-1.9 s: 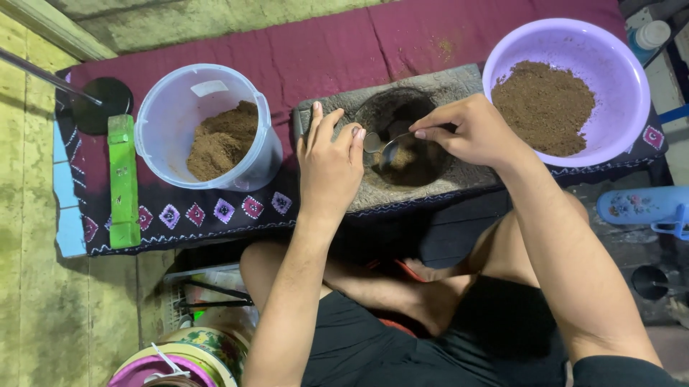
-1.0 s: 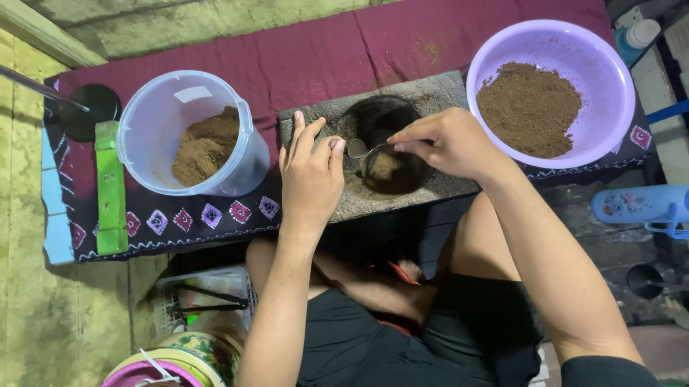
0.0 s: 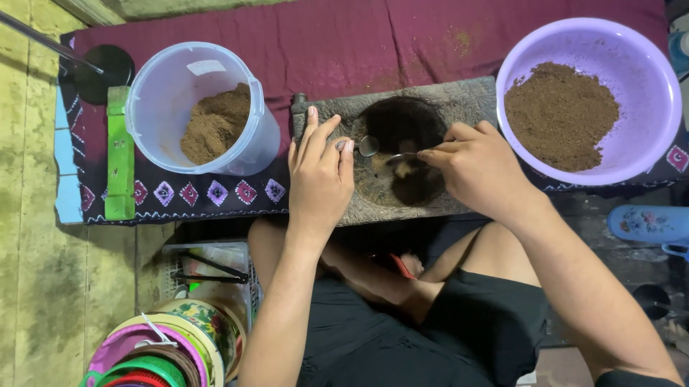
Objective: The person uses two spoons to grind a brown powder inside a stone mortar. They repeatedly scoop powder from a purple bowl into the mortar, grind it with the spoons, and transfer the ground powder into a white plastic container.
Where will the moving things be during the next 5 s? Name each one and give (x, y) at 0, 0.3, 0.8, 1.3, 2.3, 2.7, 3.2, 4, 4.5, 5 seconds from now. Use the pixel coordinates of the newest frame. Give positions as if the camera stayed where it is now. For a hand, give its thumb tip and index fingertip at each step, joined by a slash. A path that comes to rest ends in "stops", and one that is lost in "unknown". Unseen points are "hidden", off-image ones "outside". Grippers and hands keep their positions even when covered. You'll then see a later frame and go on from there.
metal spoon with oval bowl: (405, 157) (388, 143) (404, 142) (412, 150) (403, 177) (434, 155) (598, 117) (420, 143) (387, 156) (387, 162)
left hand: (351, 146)/(349, 146) (350, 144)/(348, 144) (348, 142)/(348, 142) (346, 142)/(346, 143) (348, 139)/(348, 139) (350, 137)/(350, 139) (354, 136)/(352, 136) (352, 143)/(350, 145) (335, 135)/(337, 138) (327, 129)/(331, 131)
right hand: (438, 158)/(428, 160) (429, 145)/(411, 138) (450, 142)/(433, 133) (443, 143)/(441, 139) (450, 163)/(434, 164) (481, 142)/(470, 143) (641, 130)/(648, 135) (434, 148)/(429, 144) (409, 182)/(394, 171) (416, 180)/(402, 172)

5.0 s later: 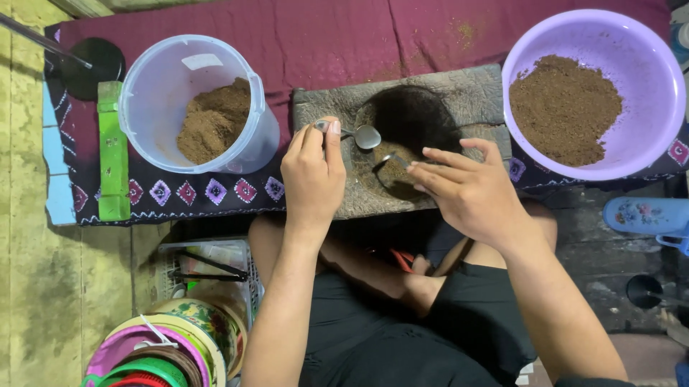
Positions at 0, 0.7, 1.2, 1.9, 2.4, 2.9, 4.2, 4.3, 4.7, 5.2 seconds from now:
metal spoon with oval bowl: (394, 159) (419, 156) (416, 155) (403, 144) (399, 153) (398, 153) (425, 134) (417, 125) (416, 158) (397, 161)
left hand: (333, 126)/(337, 128) (345, 131)/(347, 125) (351, 136)/(351, 129) (350, 136)/(348, 133) (349, 134)/(349, 134) (350, 134)/(350, 130) (360, 144)/(362, 137) (360, 143)/(360, 133) stops
right hand: (424, 177)/(410, 169) (442, 176)/(426, 168) (448, 170)/(425, 168) (427, 164)/(411, 154) (424, 167)/(406, 160) (444, 175)/(410, 165) (450, 156)/(435, 148) (443, 149)/(427, 139) (441, 180)/(423, 171) (432, 182)/(411, 173)

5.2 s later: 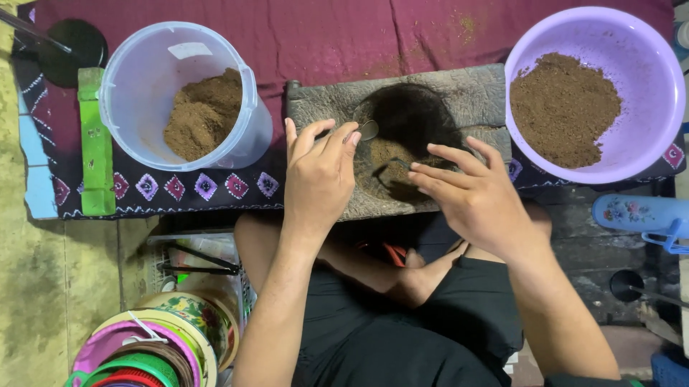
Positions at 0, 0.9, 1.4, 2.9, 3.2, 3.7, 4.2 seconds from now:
metal spoon with oval bowl: (396, 163) (416, 149) (409, 159) (658, 69) (461, 127) (426, 128) (419, 147)
small dark metal spoon: (364, 130) (368, 154) (367, 150) (387, 148) (383, 136) (389, 144) (389, 156)
left hand: (356, 140)/(357, 128) (367, 148)/(365, 145) (361, 143)/(359, 140) (367, 142)/(370, 139) (371, 139)/(368, 133) (379, 160)/(381, 147) (373, 159)/(380, 144)
right hand: (432, 185)/(410, 176) (450, 136)/(447, 135) (445, 160)/(448, 154) outside (506, 127)/(510, 127) (445, 142)/(439, 148) (435, 165)/(442, 172)

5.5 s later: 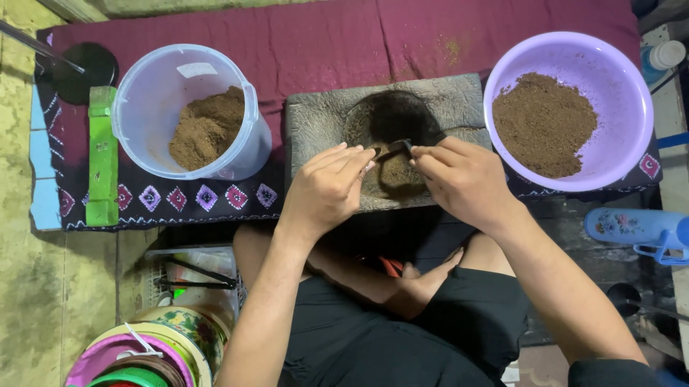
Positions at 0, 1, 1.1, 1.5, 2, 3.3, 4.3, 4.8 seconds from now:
metal spoon with oval bowl: (405, 146) (408, 151) (405, 145) (411, 156) (410, 161) (411, 169) (403, 165) (403, 164)
small dark metal spoon: (378, 154) (381, 163) (381, 159) (385, 170) (385, 172) (358, 142) (367, 160) (373, 175)
left hand: (365, 165)/(375, 152) (365, 169)/(375, 157) (367, 171)/(374, 165) (368, 176)/(379, 165) (365, 171)/(371, 163) (354, 151)/(355, 139) (363, 167)/(364, 158) (368, 175)/(370, 168)
right hand: (421, 162)/(429, 174) (424, 162)/(436, 175) (419, 157)/(430, 170) (424, 169)/(437, 185) (425, 174)/(436, 189) (428, 168)/(440, 176) (429, 159)/(435, 158) (443, 173)/(433, 161)

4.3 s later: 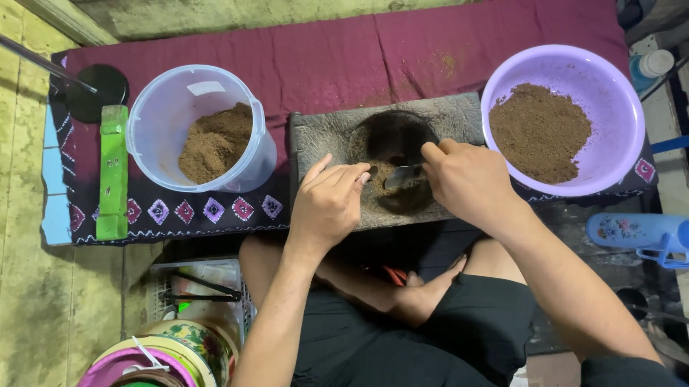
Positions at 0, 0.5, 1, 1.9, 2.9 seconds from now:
metal spoon with oval bowl: (406, 174) (406, 173) (404, 190) (549, 130) (439, 136)
small dark metal spoon: (371, 170) (378, 183) (370, 173) (376, 155) (383, 158)
left hand: (368, 176)/(369, 167) (373, 184)/(375, 177) (362, 170)/(363, 163) (364, 158)/(370, 154) (375, 153)/(375, 151)
right hand: (431, 168)/(437, 166) (444, 181)/(435, 169) (439, 178)/(442, 178) (585, 133)/(570, 130) (447, 143)/(460, 147)

